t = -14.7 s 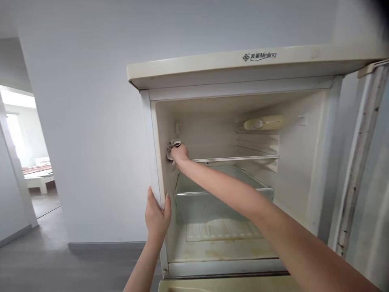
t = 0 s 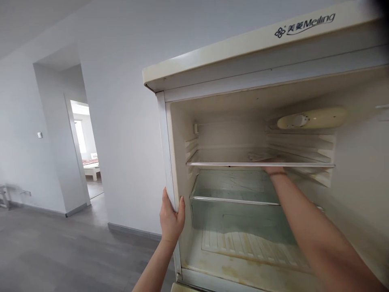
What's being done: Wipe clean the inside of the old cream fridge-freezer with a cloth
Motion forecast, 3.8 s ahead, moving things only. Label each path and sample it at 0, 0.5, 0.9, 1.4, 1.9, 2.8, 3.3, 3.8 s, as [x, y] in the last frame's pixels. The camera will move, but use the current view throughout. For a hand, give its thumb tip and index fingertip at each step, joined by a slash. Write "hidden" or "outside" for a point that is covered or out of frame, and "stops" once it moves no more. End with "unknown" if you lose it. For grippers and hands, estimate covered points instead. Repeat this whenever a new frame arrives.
white cleaning cloth: hidden hidden [209, 158] [273, 161] [220, 160] [292, 171] [236, 168] [199, 170]

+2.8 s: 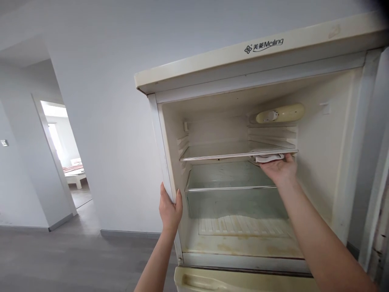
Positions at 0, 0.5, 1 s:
white cleaning cloth: [269, 158] [224, 160] [192, 165]
right hand: [281, 153]/[278, 149] [238, 156]/[231, 153] [204, 159]/[199, 158]

